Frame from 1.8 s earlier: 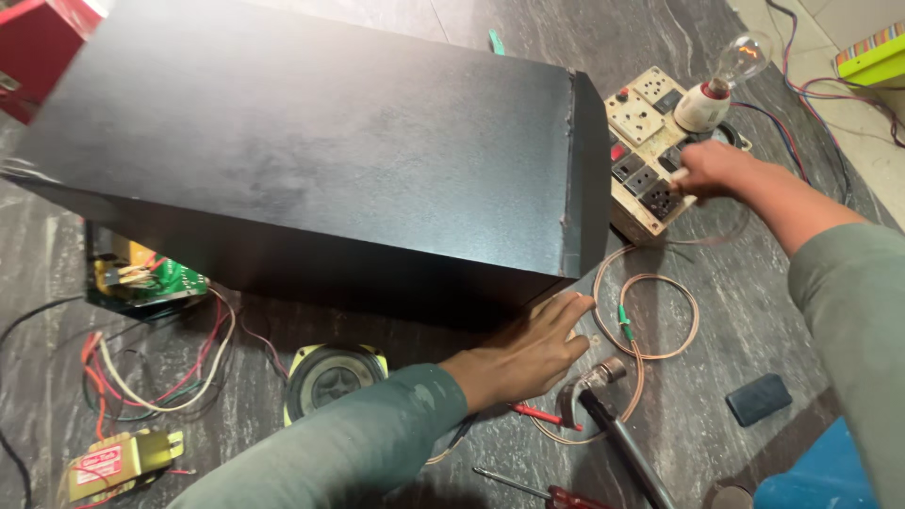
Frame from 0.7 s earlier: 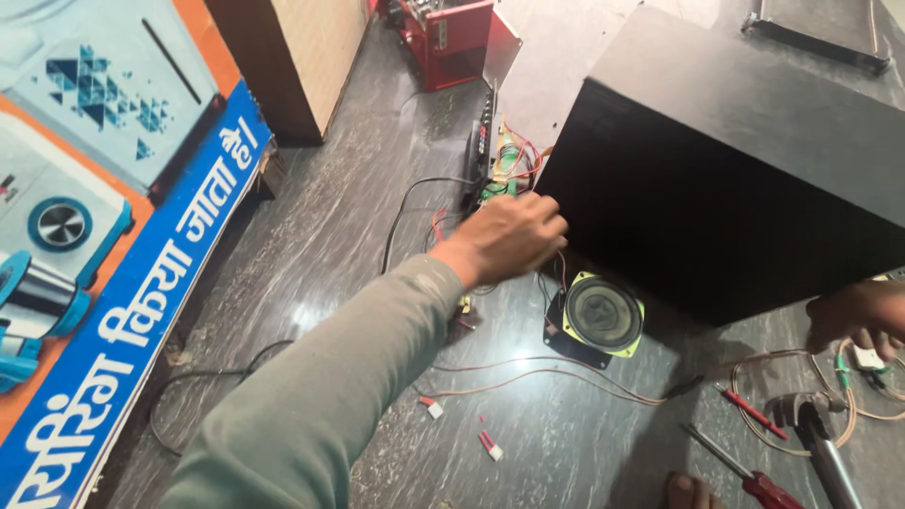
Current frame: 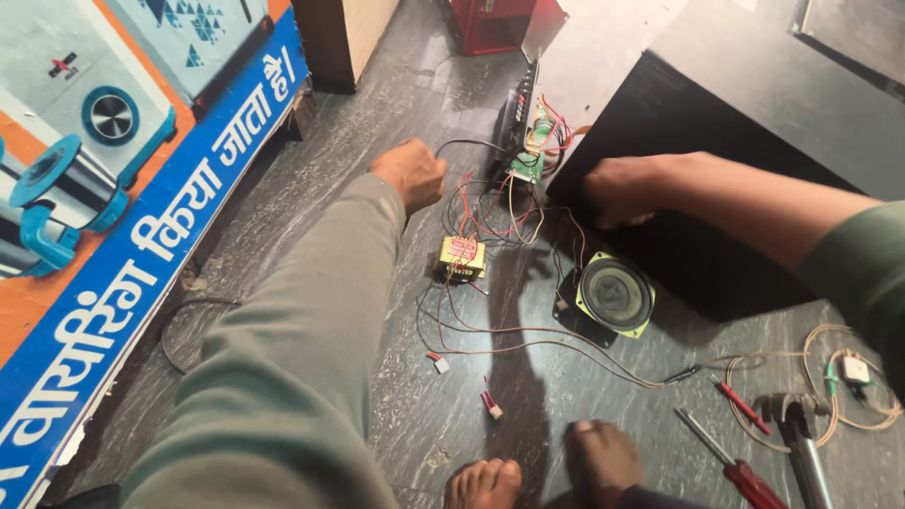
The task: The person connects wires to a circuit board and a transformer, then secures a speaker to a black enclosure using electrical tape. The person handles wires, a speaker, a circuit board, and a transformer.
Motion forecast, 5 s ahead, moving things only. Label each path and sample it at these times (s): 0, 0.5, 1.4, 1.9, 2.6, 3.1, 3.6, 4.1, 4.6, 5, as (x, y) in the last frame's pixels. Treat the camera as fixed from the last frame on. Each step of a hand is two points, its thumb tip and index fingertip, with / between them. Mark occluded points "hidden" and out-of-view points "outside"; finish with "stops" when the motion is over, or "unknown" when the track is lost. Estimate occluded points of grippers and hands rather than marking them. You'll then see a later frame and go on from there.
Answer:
yellow transformer with red label: (461, 257) (461, 257) (466, 265) (465, 275) (471, 272) (470, 274) (459, 264) stops
bunch of thin red, black and white wires: (495, 215) (481, 221) (475, 226) (477, 230) (483, 214) (489, 222) (496, 214) (492, 193) stops
left hand: (425, 188)/(419, 183) (391, 220)/(379, 217) (466, 261)/(476, 257) (486, 268)/(483, 266) (476, 271)/(479, 277) (481, 264)/(476, 265) (445, 258)/(454, 246) (398, 309)/(455, 264) (401, 288)/(447, 255) (394, 277)/(436, 254)
right hand: (607, 226)/(625, 223) (482, 236)/(467, 227) (492, 257)/(485, 250) (490, 257)/(493, 253) (493, 262)/(484, 253) (495, 249)/(498, 259) (494, 278)/(473, 248) (531, 307)/(464, 260) (521, 311)/(460, 252) (527, 310)/(455, 254)

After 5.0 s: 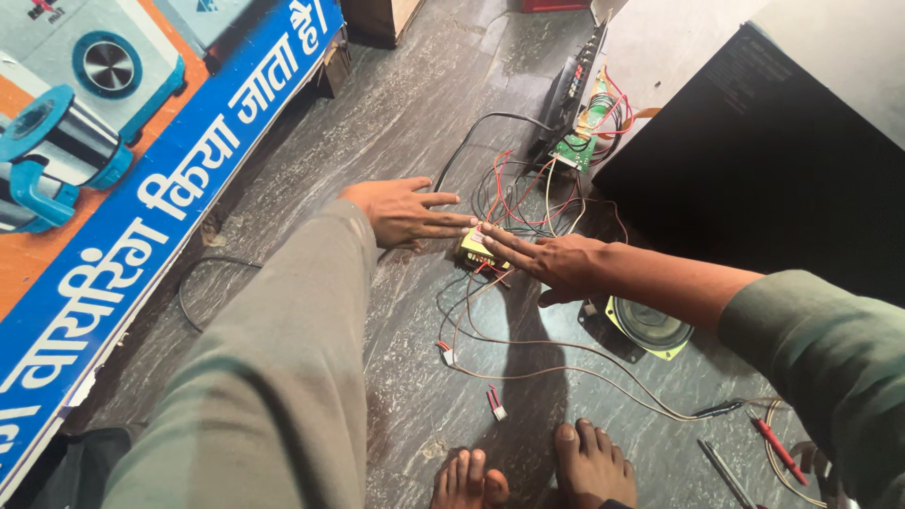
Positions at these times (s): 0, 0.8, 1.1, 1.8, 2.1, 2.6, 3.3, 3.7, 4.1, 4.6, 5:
bunch of thin red, black and white wires: (529, 202) (529, 202) (529, 202) (529, 202) (529, 202) (529, 202) (529, 202) (529, 202) (529, 202) (527, 221) (552, 229)
left hand: (420, 250)/(467, 232) (399, 259)/(456, 245) (407, 260)/(439, 247) (411, 259)/(413, 237) (397, 252)/(421, 241) (391, 250)/(409, 249) (418, 250)/(428, 249) (425, 271)/(431, 262) (433, 252)/(445, 248) (437, 239)/(444, 236) (454, 232)/(451, 227)
right hand: (555, 305)/(485, 235) (523, 197)/(476, 239) (502, 226)/(478, 239) (492, 231)/(484, 249) (478, 250)/(497, 253) (479, 263)/(496, 256) (487, 268)/(501, 252) (484, 263)/(509, 265) (485, 264)/(502, 251) (529, 244)/(512, 244) (527, 247)/(522, 246)

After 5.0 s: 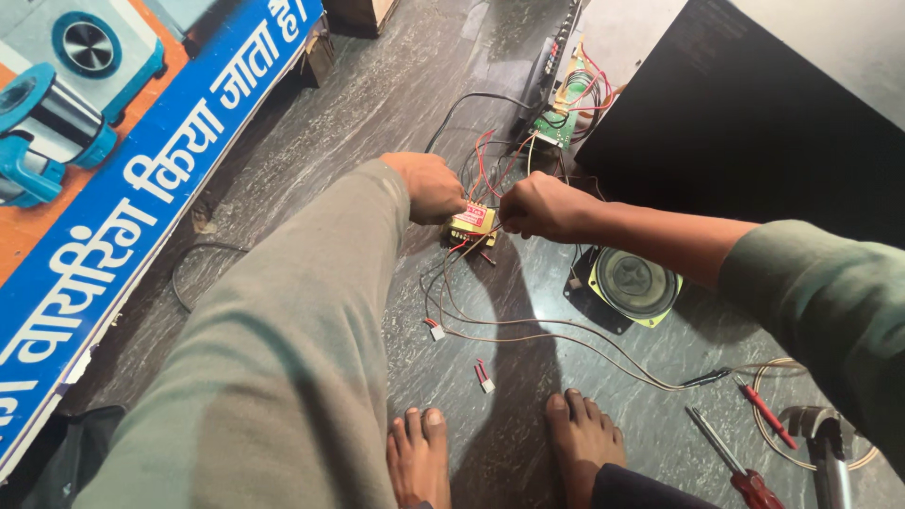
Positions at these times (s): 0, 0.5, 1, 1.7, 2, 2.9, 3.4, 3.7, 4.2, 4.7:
yellow transformer with red label: (474, 223) (478, 226) (481, 207) stops
round speaker with yellow-green frame: (635, 280) (635, 280) (635, 280) (635, 280) (635, 280) (635, 280) (635, 280) (635, 280) (641, 298) (642, 300)
bunch of thin red, black and white wires: (506, 177) (508, 178) (520, 181) (526, 170) (528, 171) (528, 172) (519, 178) (520, 182) (530, 190) (533, 191)
left hand: (442, 216)/(439, 212) (471, 240)/(463, 230) (471, 204)/(469, 197) (526, 138)/(530, 153) (534, 146)/(536, 162) (530, 152)/(525, 166) (502, 130)/(498, 145) (488, 132)/(478, 135) (504, 183)/(484, 175) (535, 222)/(521, 219)
right hand: (512, 227)/(508, 226) (499, 225)/(504, 234) (554, 101)/(560, 128) (537, 136)/(530, 135) (535, 137)/(529, 138) (532, 136)/(532, 143) (582, 223)/(570, 191) (593, 249)/(582, 217) (584, 267)/(574, 254) (556, 239)/(535, 224)

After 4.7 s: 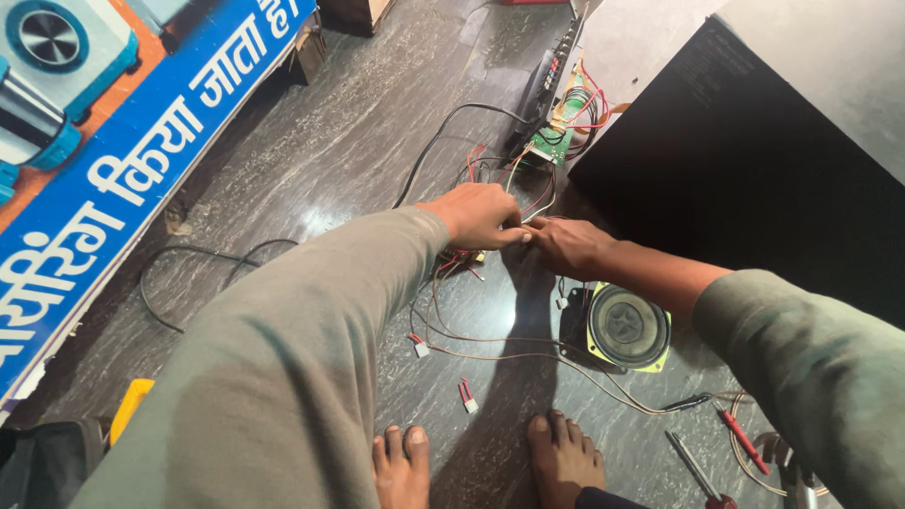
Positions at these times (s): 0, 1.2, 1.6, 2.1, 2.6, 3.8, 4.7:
bunch of thin red, black and white wires: (526, 215) (551, 203) (540, 206) (542, 208) (548, 203) (543, 204) (540, 198)
left hand: (524, 238)/(511, 233) (548, 191)/(548, 190) (541, 178)/(535, 198) (540, 183)/(528, 187) (551, 182)/(541, 177) (544, 180)/(545, 189) (541, 158)/(541, 167)
right hand: (544, 254)/(523, 237) (570, 177)/(559, 194) (559, 173)/(555, 182) (559, 173)/(560, 187) (552, 163)/(558, 177) (563, 161)/(549, 171) (557, 162)/(556, 168)

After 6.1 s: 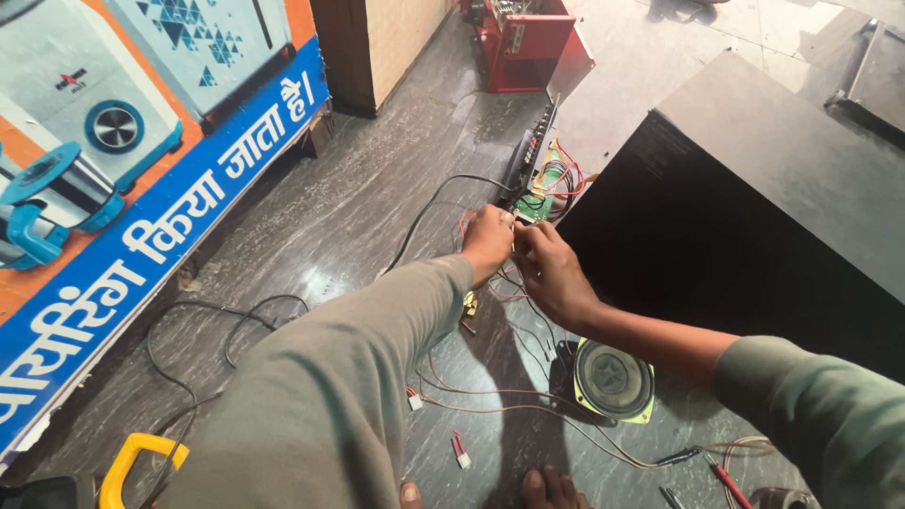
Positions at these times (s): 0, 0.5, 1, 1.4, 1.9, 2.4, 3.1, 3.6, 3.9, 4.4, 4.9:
left hand: (511, 208)/(505, 213) (530, 213)/(525, 219) (528, 215)/(528, 225) (527, 214)/(530, 223) (533, 216)/(536, 222) (532, 215)/(530, 223) (536, 216)/(538, 214) (513, 225)/(518, 220) (479, 246)/(480, 241) (470, 246)/(467, 240) (448, 250)/(504, 258)
right hand: (515, 254)/(515, 234) (542, 225)/(538, 224) (530, 228)/(540, 227) (531, 224)/(545, 225) (536, 225)/(547, 230) (545, 222)/(540, 224) (538, 221)/(533, 223) (575, 215)/(575, 218) (545, 247)/(544, 245) (537, 256)/(530, 251) (548, 289)/(550, 277)

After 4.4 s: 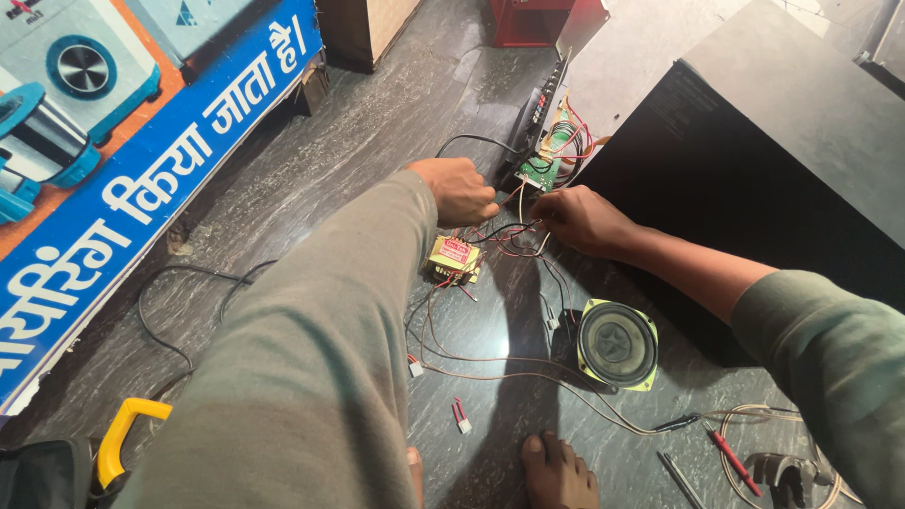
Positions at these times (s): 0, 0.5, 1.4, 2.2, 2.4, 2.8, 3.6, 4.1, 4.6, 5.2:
bunch of thin red, black and white wires: (515, 235) (517, 239) (510, 227) (503, 254) (502, 254) (506, 244) (513, 245) (516, 256) (512, 243) (506, 232)
left hand: (473, 211)/(470, 205) (450, 215)/(508, 224) (478, 196)/(464, 214) (468, 234)/(469, 224) (460, 235)/(466, 235) (441, 250)/(458, 243) (505, 223)/(505, 198) (478, 244)/(494, 233) (465, 230)/(471, 221) (438, 232)/(440, 220)
right hand: (542, 222)/(535, 217) (553, 256)/(555, 244) (525, 165)/(526, 162) (481, 246)/(469, 246) (479, 238)/(462, 244) (488, 213)/(469, 209) (568, 288)/(560, 258) (572, 304)/(564, 285) (549, 288)/(557, 268) (557, 246)/(574, 243)

